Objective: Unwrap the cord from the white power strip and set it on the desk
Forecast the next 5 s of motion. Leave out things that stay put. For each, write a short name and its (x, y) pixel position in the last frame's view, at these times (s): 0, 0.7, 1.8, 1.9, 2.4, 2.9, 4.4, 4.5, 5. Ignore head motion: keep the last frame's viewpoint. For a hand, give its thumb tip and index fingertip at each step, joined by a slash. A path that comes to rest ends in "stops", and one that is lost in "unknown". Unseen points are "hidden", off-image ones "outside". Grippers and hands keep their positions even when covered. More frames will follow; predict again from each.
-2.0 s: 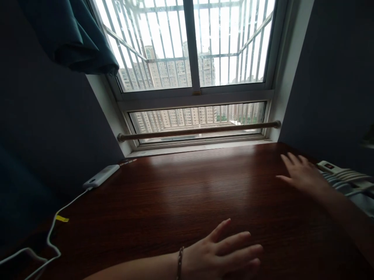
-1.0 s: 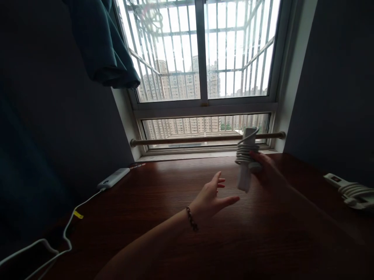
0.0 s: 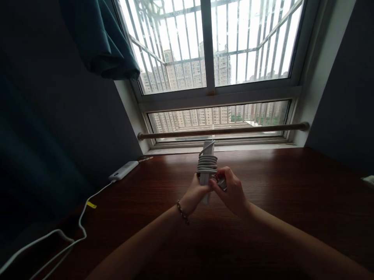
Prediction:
white power strip with blue sockets and cord: (207, 171) (198, 165) (208, 163) (211, 163) (216, 167) (217, 169) (213, 181) (213, 180) (214, 184)
right hand: (213, 181)/(218, 178) (227, 162)/(228, 163) (210, 186)/(215, 161) (205, 190)/(214, 165) (208, 182)/(224, 162) (211, 182)/(220, 163) (208, 194)/(211, 171) (209, 190)/(212, 172) (211, 179)/(212, 167)

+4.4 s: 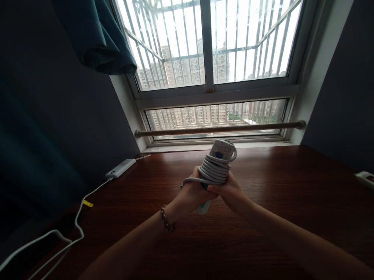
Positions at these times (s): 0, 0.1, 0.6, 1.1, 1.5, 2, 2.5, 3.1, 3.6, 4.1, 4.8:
white power strip with blue sockets and cord: (213, 176) (213, 176) (214, 180) (215, 181) (216, 182) (216, 178) (219, 180) (206, 170) (214, 178) (213, 181) (213, 185)
left hand: (220, 192)/(211, 175) (221, 192)/(215, 176) (226, 195)/(222, 174) (226, 195)/(220, 179) (226, 197)/(219, 180) (222, 197)/(211, 173) (217, 181)/(217, 173) (212, 178)/(208, 160) (219, 186)/(212, 172) (219, 190)/(220, 171) (221, 191)/(219, 168)
right hand: (207, 189)/(210, 167) (209, 185)/(211, 168) (211, 175)/(211, 163) (212, 172)/(212, 163) (213, 172)/(216, 161) (216, 171)/(222, 158) (220, 167)/(226, 156) (215, 170)/(215, 157) (219, 168)/(218, 162) (220, 165)/(219, 162) (225, 162)/(221, 156)

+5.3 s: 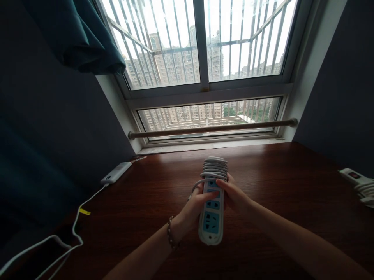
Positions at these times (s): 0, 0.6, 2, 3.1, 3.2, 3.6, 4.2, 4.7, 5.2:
white power strip with blue sockets and cord: (213, 199) (216, 200) (214, 197) (206, 187) (205, 180) (211, 182) (208, 180) (201, 143) (198, 153)
left hand: (220, 191)/(218, 184) (222, 194)/(215, 179) (220, 189)/(215, 176) (217, 188)/(216, 176) (218, 180)/(216, 167) (222, 180)/(224, 170) (219, 169)/(218, 165) (208, 146)/(206, 138) (203, 157)/(207, 152)
right hand: (216, 180)/(213, 174) (217, 179)/(218, 163) (217, 169)/(221, 160) (217, 183)/(226, 142) (217, 177)/(224, 135) (225, 179)/(225, 143) (218, 160)/(217, 150) (217, 134)/(228, 115) (214, 162)/(211, 145)

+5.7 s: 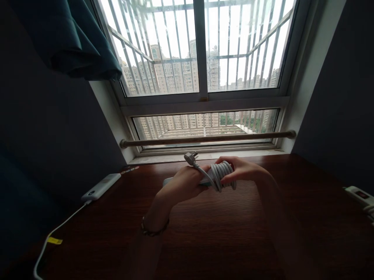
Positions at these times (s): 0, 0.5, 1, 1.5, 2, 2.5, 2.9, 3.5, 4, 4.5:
white power strip with blue sockets and cord: (199, 178) (197, 180) (197, 187) (194, 189) (193, 187) (192, 183) (194, 176) (181, 173) (184, 170) (186, 189)
left hand: (209, 186)/(208, 177) (209, 185)/(212, 173) (210, 199)/(212, 184) (205, 202)/(213, 182) (199, 196)/(212, 173) (209, 181)/(210, 174) (205, 175)/(203, 163) (194, 173)/(195, 160) (195, 172)/(193, 154) (189, 203)/(201, 181)
right hand: (221, 183)/(216, 170) (213, 188)/(207, 170) (213, 187)/(213, 177) (212, 189)/(211, 178) (217, 179)/(212, 170) (200, 166)/(201, 160) (223, 148)/(222, 147) (223, 162)/(225, 164) (225, 160)/(231, 159) (236, 154)/(240, 151)

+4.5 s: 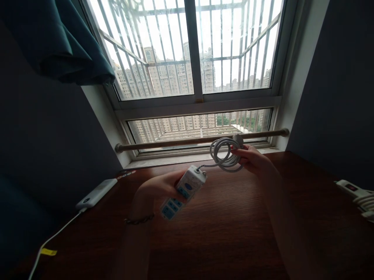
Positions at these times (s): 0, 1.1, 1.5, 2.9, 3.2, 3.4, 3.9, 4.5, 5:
white power strip with blue sockets and cord: (183, 191) (194, 199) (195, 202) (187, 207) (196, 209) (197, 212) (191, 209) (191, 215) (187, 192)
left hand: (187, 205)/(198, 182) (190, 214)/(205, 191) (192, 196)/(205, 161) (189, 151)/(191, 157) (200, 158)/(196, 158) (206, 165)/(204, 156) (203, 165)/(203, 159) (209, 177)/(206, 167) (202, 195)/(198, 185)
right hand: (231, 154)/(235, 151) (227, 153)/(232, 152) (221, 158)/(230, 157) (204, 168)/(202, 171) (207, 168)/(206, 173) (209, 165)/(207, 167) (207, 166)/(208, 172) (215, 154)/(216, 152) (241, 145)/(243, 145)

